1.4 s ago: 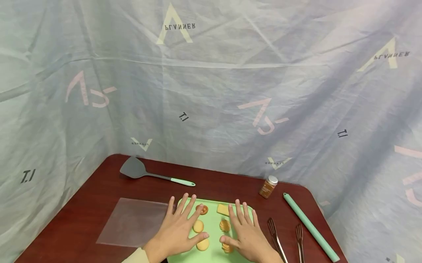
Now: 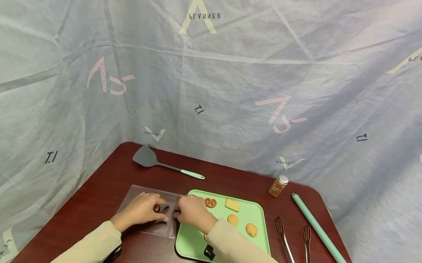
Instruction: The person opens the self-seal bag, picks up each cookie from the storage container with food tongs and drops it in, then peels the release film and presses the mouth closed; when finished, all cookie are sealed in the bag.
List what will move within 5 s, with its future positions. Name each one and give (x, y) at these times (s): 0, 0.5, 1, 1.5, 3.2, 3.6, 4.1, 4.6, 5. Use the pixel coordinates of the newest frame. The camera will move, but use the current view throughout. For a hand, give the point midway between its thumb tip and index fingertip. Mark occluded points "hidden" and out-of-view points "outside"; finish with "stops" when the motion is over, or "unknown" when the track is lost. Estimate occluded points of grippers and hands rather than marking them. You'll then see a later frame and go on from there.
clear plastic self-seal bag: (149, 213) (150, 210) (152, 208) (152, 207) (163, 210) stops
metal food tongs: (297, 248) (297, 248) (297, 248) (297, 248) (297, 248) (299, 242) (294, 238) (296, 243) (297, 242)
left hand: (170, 214) (168, 211) (167, 207) (166, 200) (171, 205) stops
right hand: (181, 215) (181, 218) (180, 219) (180, 211) (305, 257) (305, 246) (299, 242) (302, 245) (301, 247)

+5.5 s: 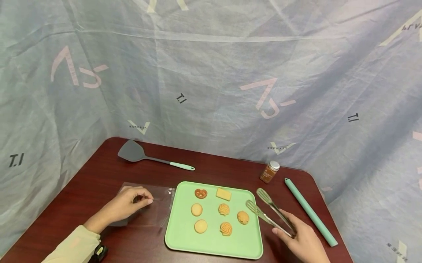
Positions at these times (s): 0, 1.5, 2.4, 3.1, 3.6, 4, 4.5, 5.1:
metal food tongs: (273, 215) (224, 198) (223, 198) (223, 196) (208, 200) (192, 205) (177, 206) (167, 207)
brown pretzel-shaped cookie: (201, 194) (201, 194) (203, 194) (202, 194) (185, 198) (169, 205) (155, 208) (147, 210)
right hand: (277, 219) (230, 201) (229, 201) (227, 200) (215, 203) (200, 207) (186, 208) (176, 209)

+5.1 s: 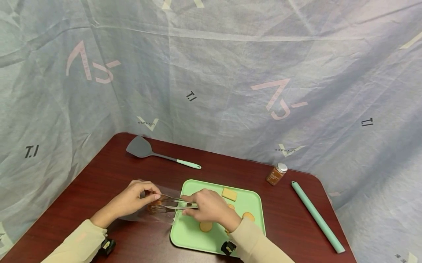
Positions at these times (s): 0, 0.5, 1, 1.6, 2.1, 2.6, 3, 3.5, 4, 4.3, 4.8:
metal food tongs: (174, 205) (170, 205) (202, 209) (265, 219) (276, 229) (276, 231) (272, 231) (273, 229) (271, 228) (271, 226) (269, 225)
right hand: (183, 207) (179, 207) (211, 212) (271, 224) (283, 234) (282, 236) (279, 235) (279, 234) (277, 233) (276, 232) (275, 229)

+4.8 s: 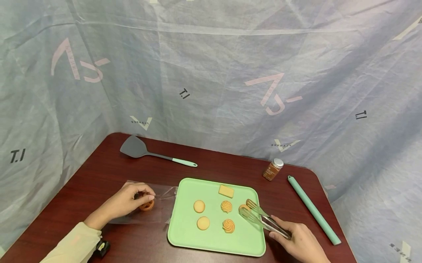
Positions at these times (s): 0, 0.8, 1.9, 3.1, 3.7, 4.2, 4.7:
metal food tongs: (266, 221) (262, 217) (239, 205) (173, 210) (166, 208) (186, 207) (245, 209)
round chocolate chip cookie: (245, 210) (241, 208) (219, 197) (154, 210) (147, 211) (153, 210) (153, 210)
right hand: (272, 225) (268, 222) (245, 210) (181, 212) (174, 210) (194, 209) (250, 215)

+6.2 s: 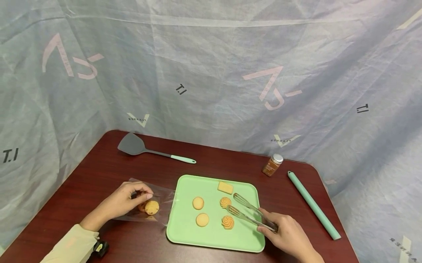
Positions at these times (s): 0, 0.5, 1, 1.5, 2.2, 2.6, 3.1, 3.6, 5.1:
metal food tongs: (254, 214) (248, 212) (247, 211) (246, 210) (245, 209) (240, 208) (234, 206) (223, 204) (176, 206)
small swirl butter cookie: (226, 203) (226, 203) (226, 203) (225, 202) (225, 202) (219, 201) (214, 200) (201, 199) (154, 205)
right hand: (259, 219) (255, 215) (254, 215) (253, 215) (252, 214) (248, 213) (242, 210) (231, 208) (186, 208)

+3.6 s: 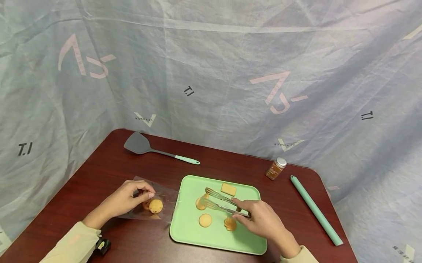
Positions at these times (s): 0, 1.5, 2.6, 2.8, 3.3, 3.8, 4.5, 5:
metal food tongs: (226, 205) (180, 205) (175, 200) (174, 200) (185, 202) (226, 204) (255, 226) (252, 217)
small swirl butter cookie: (204, 199) (158, 204) (156, 200) (155, 200) (160, 205) stops
rosette swirl butter cookie: (230, 224) (230, 224) (230, 224) (230, 224) (230, 224) (230, 224) (230, 224) (230, 212)
right hand: (234, 209) (190, 208) (185, 203) (184, 203) (194, 206) (232, 209) (262, 231) (258, 221)

